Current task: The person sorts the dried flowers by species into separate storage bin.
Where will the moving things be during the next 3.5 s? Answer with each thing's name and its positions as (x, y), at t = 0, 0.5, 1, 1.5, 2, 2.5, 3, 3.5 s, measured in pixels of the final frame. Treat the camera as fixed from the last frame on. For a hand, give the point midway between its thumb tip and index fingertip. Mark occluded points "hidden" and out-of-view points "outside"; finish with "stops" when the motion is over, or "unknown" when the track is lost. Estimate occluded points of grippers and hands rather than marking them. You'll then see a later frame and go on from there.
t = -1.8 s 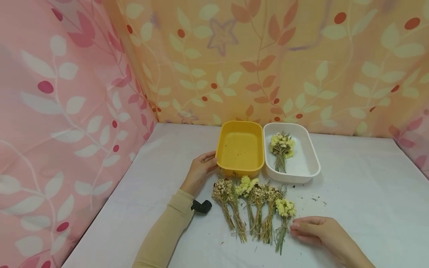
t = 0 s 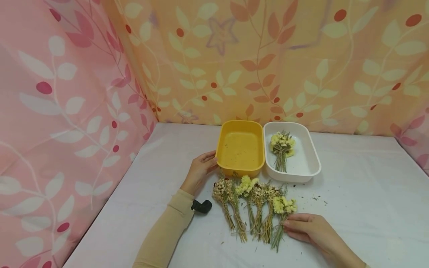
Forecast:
yellow dried flower bunch: (282, 216) (282, 215) (288, 212) (298, 191) (304, 164) (302, 153) (296, 145) (289, 148)
right hand: (286, 223) (283, 220) (288, 219) (300, 195) (308, 166) (303, 153) (297, 146) (292, 149)

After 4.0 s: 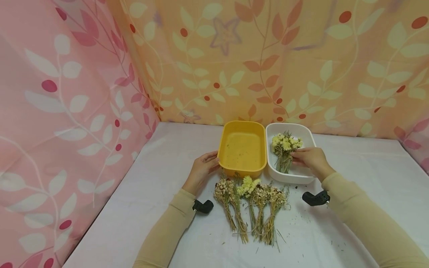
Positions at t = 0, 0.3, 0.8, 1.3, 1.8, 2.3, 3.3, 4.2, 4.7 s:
yellow dried flower bunch: (290, 150) (288, 150) (289, 152) (300, 159) stops
right hand: (292, 153) (291, 154) (294, 152) (291, 173) (285, 197) (285, 208) (282, 218) (279, 215) (274, 213)

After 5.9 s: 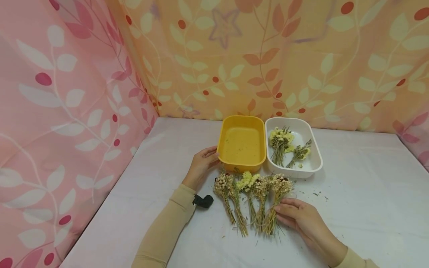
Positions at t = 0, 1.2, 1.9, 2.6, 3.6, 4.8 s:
beige dried flower bunch: (278, 199) (285, 190) (279, 177) (266, 157) (243, 139) (235, 143)
right hand: (278, 205) (287, 193) (280, 182) (265, 162) (244, 142) (235, 146)

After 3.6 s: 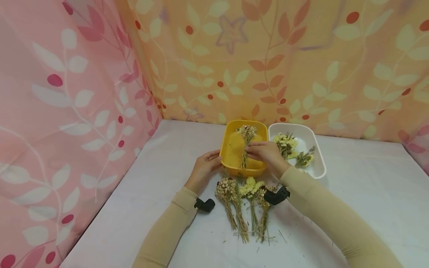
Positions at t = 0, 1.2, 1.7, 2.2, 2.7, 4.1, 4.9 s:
beige dried flower bunch: (246, 143) (238, 147) stops
right hand: (247, 146) (238, 150) (238, 151) (238, 153) (246, 149) (273, 200) (270, 213)

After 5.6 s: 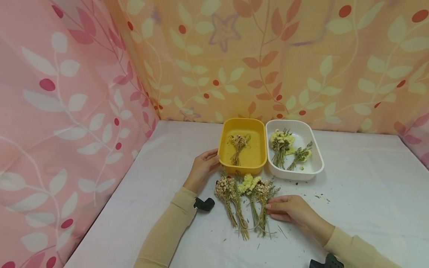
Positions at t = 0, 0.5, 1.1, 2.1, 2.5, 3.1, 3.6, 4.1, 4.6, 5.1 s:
beige dried flower bunch: (263, 203) (262, 203) (265, 201) (273, 198) (273, 197) (272, 202) (274, 200) (272, 196) (272, 196) (274, 191)
yellow dried flower bunch: (251, 197) (251, 197) (251, 197) (258, 194) (259, 194) (258, 196) (259, 194) (257, 192) (257, 193) (260, 189)
right hand: (265, 207) (265, 206) (270, 204) (277, 199) (277, 199) (275, 204) (276, 202) (274, 199) (274, 198) (277, 192)

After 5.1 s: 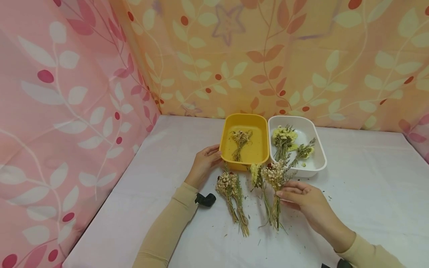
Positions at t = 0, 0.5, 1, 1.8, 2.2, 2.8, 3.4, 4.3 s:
beige dried flower bunch: (276, 188) (278, 186) (279, 188) (276, 198) (276, 197) (286, 201) (283, 203) (279, 199)
yellow dried flower bunch: (261, 186) (262, 186) (264, 187) (259, 196) (260, 195) (271, 194) (266, 195) (262, 195)
right hand: (279, 189) (282, 188) (284, 187) (279, 202) (280, 198) (288, 201) (285, 205) (282, 202)

